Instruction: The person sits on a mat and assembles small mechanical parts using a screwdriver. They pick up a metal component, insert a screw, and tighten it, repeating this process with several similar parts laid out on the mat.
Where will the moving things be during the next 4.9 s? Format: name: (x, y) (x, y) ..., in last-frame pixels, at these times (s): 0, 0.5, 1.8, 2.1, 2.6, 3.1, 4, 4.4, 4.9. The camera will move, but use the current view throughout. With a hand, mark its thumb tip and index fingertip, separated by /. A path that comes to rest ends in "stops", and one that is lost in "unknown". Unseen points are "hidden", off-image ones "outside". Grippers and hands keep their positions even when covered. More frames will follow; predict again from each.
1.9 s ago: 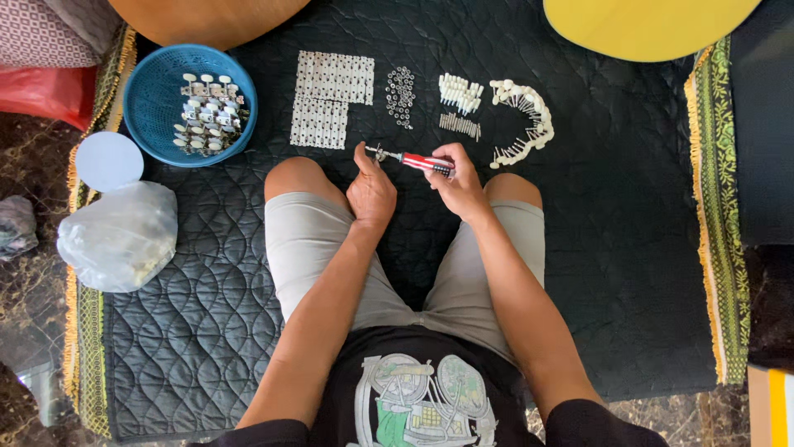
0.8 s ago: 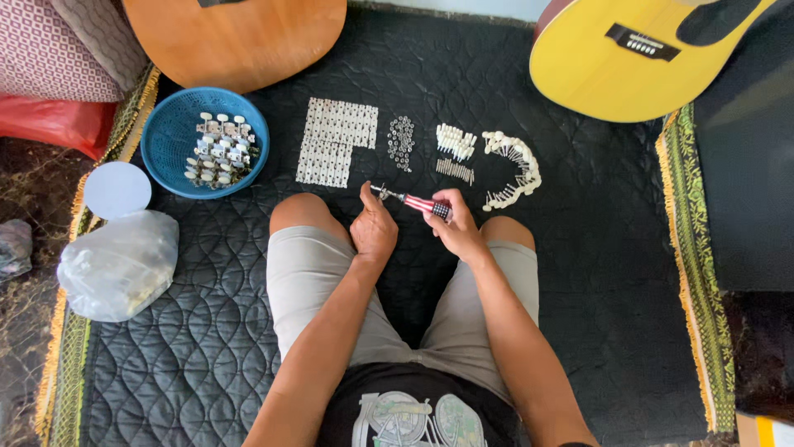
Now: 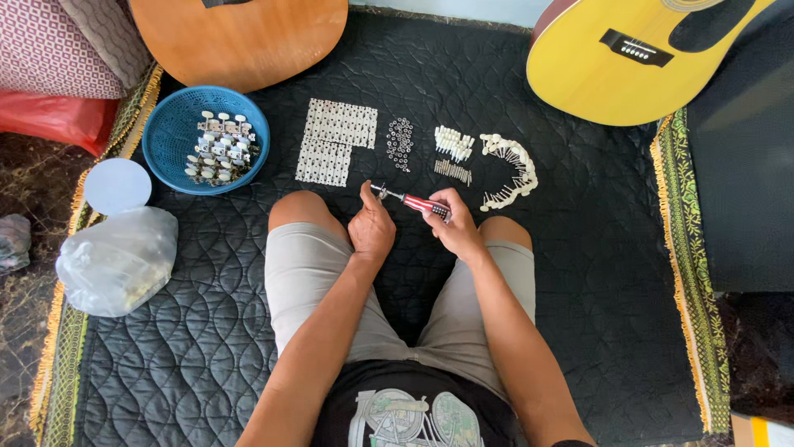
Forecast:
right hand: (424, 212)/(430, 200) (431, 205)/(428, 206) (417, 214)/(423, 200) (426, 207)/(423, 206) (424, 209)/(418, 213) (416, 223)/(426, 201) stops

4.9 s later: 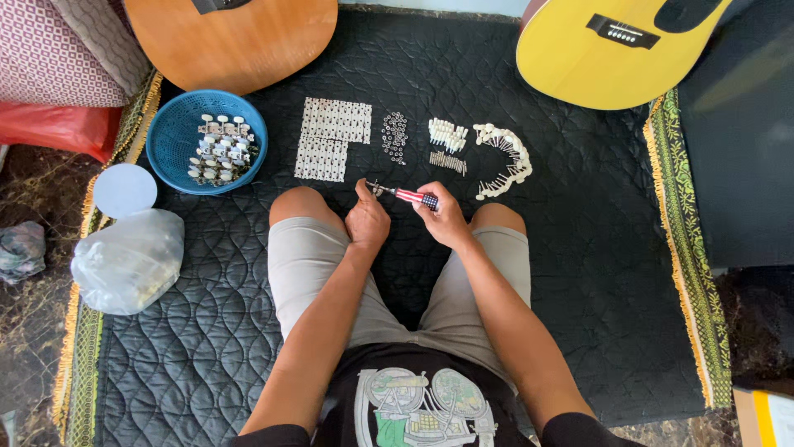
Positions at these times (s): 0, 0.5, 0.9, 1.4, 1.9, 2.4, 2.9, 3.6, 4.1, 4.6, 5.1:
flag-patterned screwdriver: (411, 196) (412, 197) (408, 199) (409, 201) (409, 200) (411, 200) (411, 202) (424, 183) (408, 203) stops
metal guitar tuner plate: (376, 189) (376, 190) (378, 188) (379, 190) (377, 192) (380, 193) (379, 192) (376, 197) (376, 203) (377, 204) (393, 206)
left hand: (373, 200)/(363, 180) (375, 200)/(363, 181) (377, 201)/(363, 180) (380, 206)/(366, 182) (377, 204)/(364, 184) (377, 205)/(366, 184) (377, 203)/(364, 182) (373, 202)/(373, 181) (375, 190)/(379, 188) (381, 201)/(380, 183) (394, 206)/(390, 189)
right hand: (416, 203)/(420, 189) (413, 205)/(422, 189) (413, 204)/(415, 199) (414, 205)/(414, 199) (410, 205)/(412, 196) (412, 207)/(413, 196) (413, 206)/(412, 199) (434, 186)/(432, 193) (412, 215)/(416, 204) (407, 222)/(414, 210) (404, 200)/(401, 199)

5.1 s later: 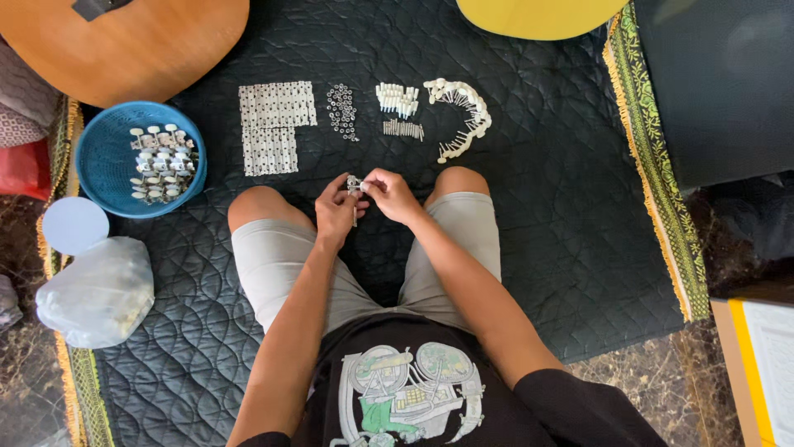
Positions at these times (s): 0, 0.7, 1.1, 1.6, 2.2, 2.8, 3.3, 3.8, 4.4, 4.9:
tuning key with white knob: (442, 156) (442, 156) (432, 154) (420, 151) (402, 147) (364, 198) (363, 199) (361, 200) (354, 204) (353, 207)
left hand: (355, 193)/(348, 176) (349, 191)/(353, 189) (346, 187)/(351, 182) (353, 187)/(348, 172) (355, 190)/(359, 178) (352, 209)/(359, 205) (357, 205)/(365, 204) (355, 208)/(363, 209) (344, 203)/(354, 217) (341, 208)/(350, 211)
right hand: (364, 185)/(361, 185) (389, 164)/(395, 164) (436, 156)/(438, 160) (435, 156)/(432, 161) (407, 147)/(398, 142) (365, 198)/(363, 188) (365, 197)/(361, 190) (363, 200)/(356, 194) (356, 205)/(350, 201) (355, 207)/(349, 204)

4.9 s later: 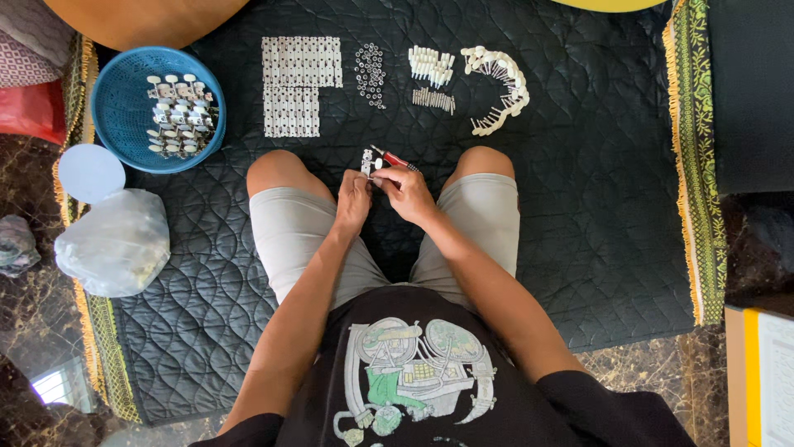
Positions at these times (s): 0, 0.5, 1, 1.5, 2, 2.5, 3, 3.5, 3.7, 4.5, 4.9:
metal guitar tuner plate: (366, 168) (366, 169) (377, 169) (377, 169) (384, 173) (386, 181) (385, 180) (382, 171) (382, 171) (395, 185) (388, 180)
left hand: (361, 177)/(369, 182) (357, 179)/(363, 181) (373, 182)/(381, 178) (374, 179)/(383, 186) (376, 184)/(384, 188) (378, 191)/(380, 192) (377, 191)/(379, 190) (377, 182)/(384, 188) (379, 184)/(389, 194) (387, 196)/(389, 211) (384, 192)/(388, 204)
right hand: (377, 180)/(371, 176) (377, 183)/(371, 178) (386, 177)/(381, 172) (384, 177)/(381, 176) (387, 180)/(386, 182) (387, 193)/(387, 190) (386, 191)/(387, 190) (387, 180)/(390, 178) (387, 180)/(388, 180) (393, 198)/(397, 195) (389, 188)/(394, 188)

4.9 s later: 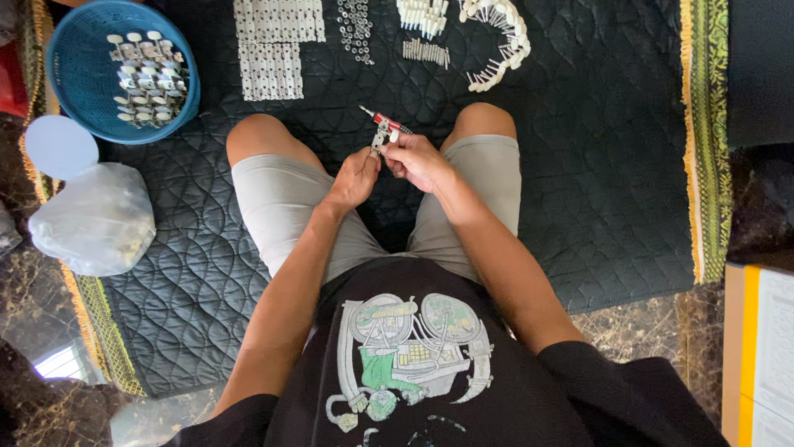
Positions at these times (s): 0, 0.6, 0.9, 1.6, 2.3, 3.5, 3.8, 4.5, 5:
metal guitar tuner plate: (378, 143) (360, 124) (358, 125) (359, 126) (359, 126) (367, 123) stops
left hand: (374, 155)/(379, 168) (356, 134)/(364, 161) (353, 136)/(360, 159) (351, 140)/(365, 154) (349, 136)/(364, 155) (371, 143)/(376, 150) (369, 143)/(376, 150) (368, 139)/(375, 148) (376, 138)/(379, 143)
right hand: (379, 151)/(384, 151) (369, 148)/(370, 137) (369, 140)/(366, 144) (369, 145)/(372, 150) (370, 146)/(370, 146) (380, 129)/(383, 147) (378, 130)/(381, 150) (378, 128)/(373, 129) (376, 130)/(371, 130)

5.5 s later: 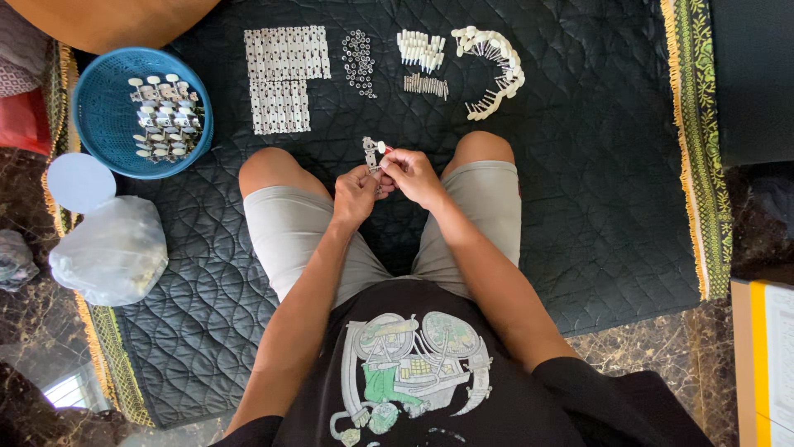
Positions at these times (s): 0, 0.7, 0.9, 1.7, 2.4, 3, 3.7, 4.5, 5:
left hand: (378, 172)/(384, 179) (369, 169)/(373, 158) (367, 167)/(369, 156) (365, 161)/(366, 153) (364, 165)/(363, 152) (373, 171)/(365, 152) (378, 173)/(371, 162) (375, 174)/(374, 162) (368, 168)/(368, 160)
right hand: (381, 165)/(377, 167) (412, 134)/(408, 131) (437, 104)/(432, 100) (445, 101)/(444, 77) (447, 100)/(451, 94) (381, 159)/(374, 152) (376, 167)/(369, 158) (388, 122)/(382, 117) (375, 94)/(371, 88)

